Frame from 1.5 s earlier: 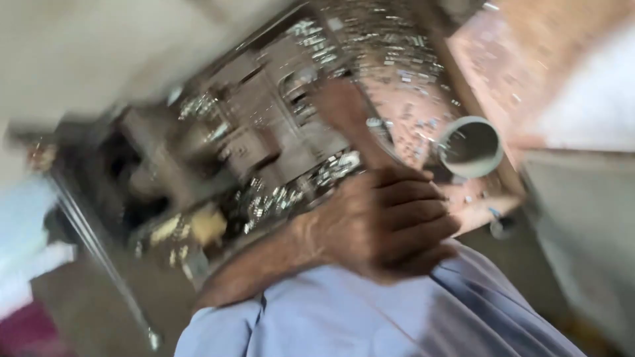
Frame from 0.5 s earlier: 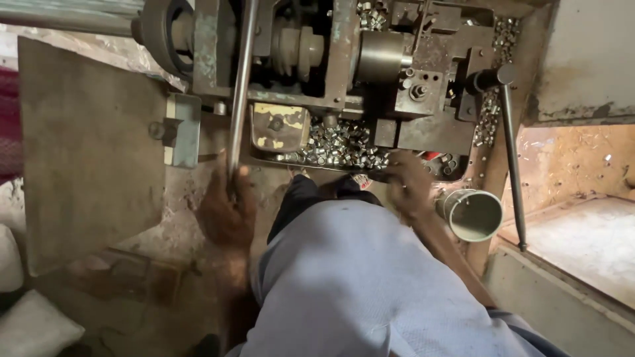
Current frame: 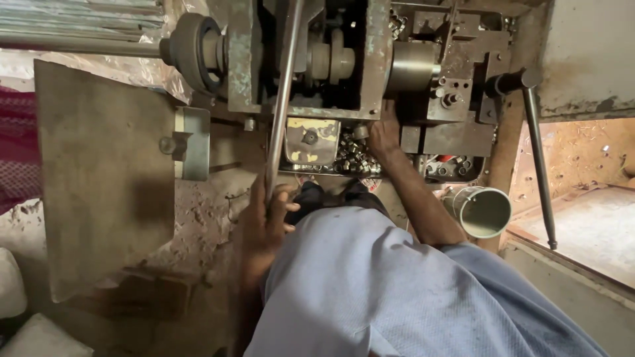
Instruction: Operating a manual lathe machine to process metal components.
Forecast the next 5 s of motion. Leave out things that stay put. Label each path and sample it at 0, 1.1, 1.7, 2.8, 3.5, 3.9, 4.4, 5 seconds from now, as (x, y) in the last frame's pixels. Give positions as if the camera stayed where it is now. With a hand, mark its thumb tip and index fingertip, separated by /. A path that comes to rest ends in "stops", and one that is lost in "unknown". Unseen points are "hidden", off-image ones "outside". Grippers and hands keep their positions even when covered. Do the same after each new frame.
long steel lever: (285, 84) (249, 50) (275, 56) (263, 88) (229, 82) (225, 84) (224, 91) (241, 72)
left hand: (281, 191)/(267, 165) (288, 189)/(263, 143) (288, 192)/(264, 162) (154, 208)/(158, 196) (95, 220)/(116, 202) (107, 213)/(108, 204) (113, 208)/(100, 202) (152, 178)/(113, 191)
right hand: (368, 128)/(369, 105) (379, 128)/(377, 117) (417, 241)/(417, 244) (392, 186)/(388, 185) (381, 187)/(379, 192) (386, 203)/(388, 208) (398, 207)/(393, 210) (411, 202)/(404, 219)

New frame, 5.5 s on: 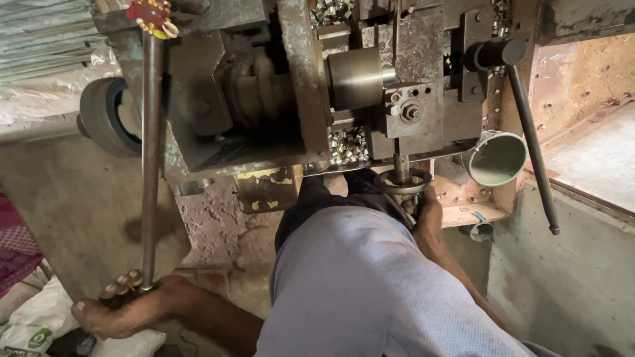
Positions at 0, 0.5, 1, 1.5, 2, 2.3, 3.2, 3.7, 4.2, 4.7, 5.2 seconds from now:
long steel lever: (152, 159) (151, 159) (152, 159) (153, 161) (152, 165) (151, 165) (155, 165) (156, 163) (163, 158) (173, 154) (163, 156)
left hand: (89, 318)/(79, 296) (104, 287)/(80, 299) (110, 284)/(82, 298) (111, 280)/(84, 303) (114, 282)/(87, 310) (96, 308)/(85, 305) (107, 295)/(91, 302) (109, 297)/(89, 300) (97, 316)/(99, 294) (116, 300)/(138, 285) (97, 322)/(109, 294)
right hand: (431, 185)/(412, 190) (455, 176)/(431, 194) (456, 171)/(423, 183) (446, 170)/(421, 172) (394, 191)/(390, 184) (374, 201)/(375, 199) (461, 183)/(427, 192) (463, 175)/(433, 193) (404, 187)/(398, 181) (412, 184)/(410, 179) (391, 197)/(389, 204)

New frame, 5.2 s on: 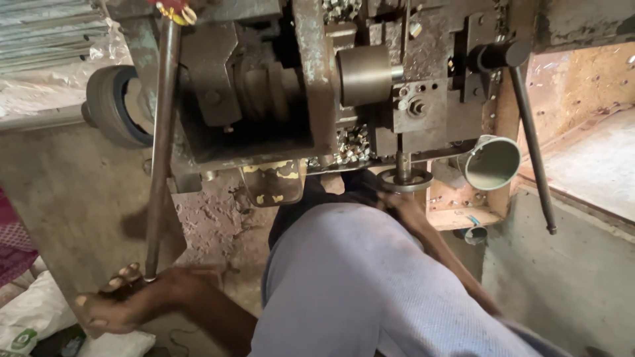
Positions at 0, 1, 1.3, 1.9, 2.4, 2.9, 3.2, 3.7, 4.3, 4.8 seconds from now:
left hand: (88, 312)/(101, 284) (92, 295)/(91, 279) (88, 296)/(97, 279) (89, 299)/(96, 279) (100, 289)/(105, 278) (89, 300)/(92, 278) (96, 312)/(93, 280) (106, 287)/(93, 286) (99, 292)/(116, 282) (95, 297)/(107, 277)
right hand: (388, 197)/(385, 204) (450, 175)/(423, 192) (449, 172)/(422, 188) (414, 190)/(407, 195) (382, 186)/(382, 184) (384, 193)/(384, 192) (445, 175)/(417, 190) (451, 174)/(422, 185) (396, 199)/(393, 208) (383, 194)/(384, 193)

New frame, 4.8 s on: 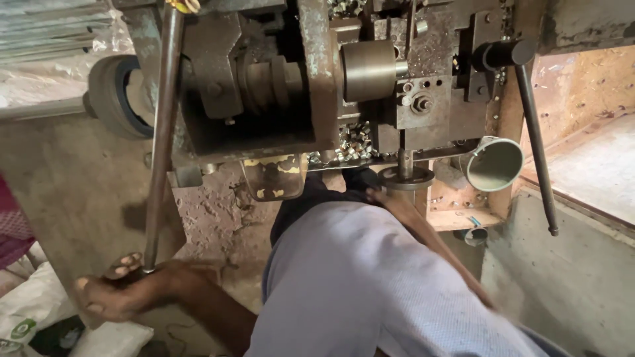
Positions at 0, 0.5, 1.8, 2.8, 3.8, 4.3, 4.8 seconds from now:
left hand: (96, 294)/(107, 274) (84, 293)/(94, 273) (114, 274)/(111, 281) (88, 294)/(90, 273) (102, 282)/(106, 273) (114, 278)/(116, 269) (96, 291)/(91, 274)
right hand: (384, 193)/(385, 192) (414, 187)/(402, 186) (387, 193)/(387, 196) (432, 176)/(412, 190) (412, 181)/(408, 183) (390, 180)/(391, 184) (386, 188)/(384, 193)

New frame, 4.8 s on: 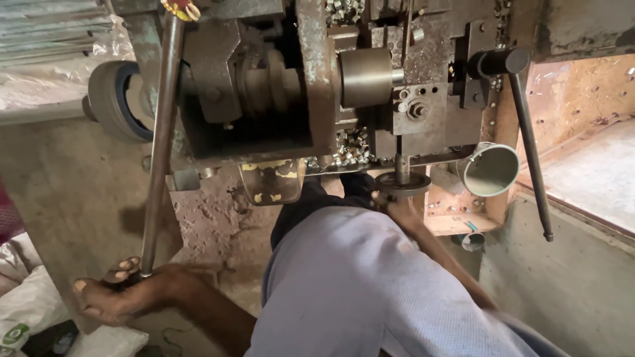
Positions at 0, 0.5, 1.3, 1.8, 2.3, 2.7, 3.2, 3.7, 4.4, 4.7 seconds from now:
left hand: (91, 293)/(86, 276) (106, 277)/(84, 284) (86, 282)/(99, 267) (108, 281)/(107, 270) (83, 289)/(97, 273) (92, 293)/(101, 274) (89, 287)/(105, 276) (98, 284)/(116, 270) (88, 289)/(106, 276) (83, 290)/(106, 277)
right hand: (383, 192)/(381, 196) (448, 175)/(420, 191) (405, 189)/(402, 184) (385, 182)/(382, 181) (383, 190)/(382, 190) (448, 176)/(420, 193) (404, 183)/(395, 188) (390, 198)/(393, 193) (398, 186)/(396, 183) (427, 182)/(409, 184)

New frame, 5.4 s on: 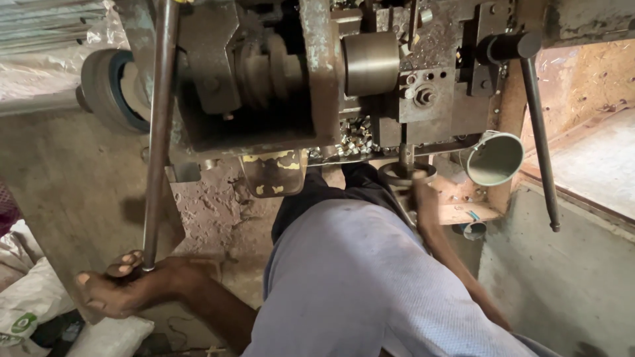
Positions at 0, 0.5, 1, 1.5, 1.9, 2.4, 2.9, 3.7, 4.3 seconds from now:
left hand: (107, 279)/(87, 273) (107, 273)/(98, 266) (82, 280)/(96, 267) (88, 282)/(107, 268) (90, 283)/(110, 270) (90, 275)/(105, 264) (127, 266)/(133, 267) (82, 281)/(99, 266) (88, 282)/(102, 264)
right hand: (424, 171)/(403, 184) (389, 193)/(390, 194) (402, 190)/(398, 199) (429, 177)/(413, 187) (454, 170)/(426, 180) (384, 174)/(387, 171) (387, 180)/(388, 180) (426, 178)/(412, 192) (458, 168)/(430, 183)

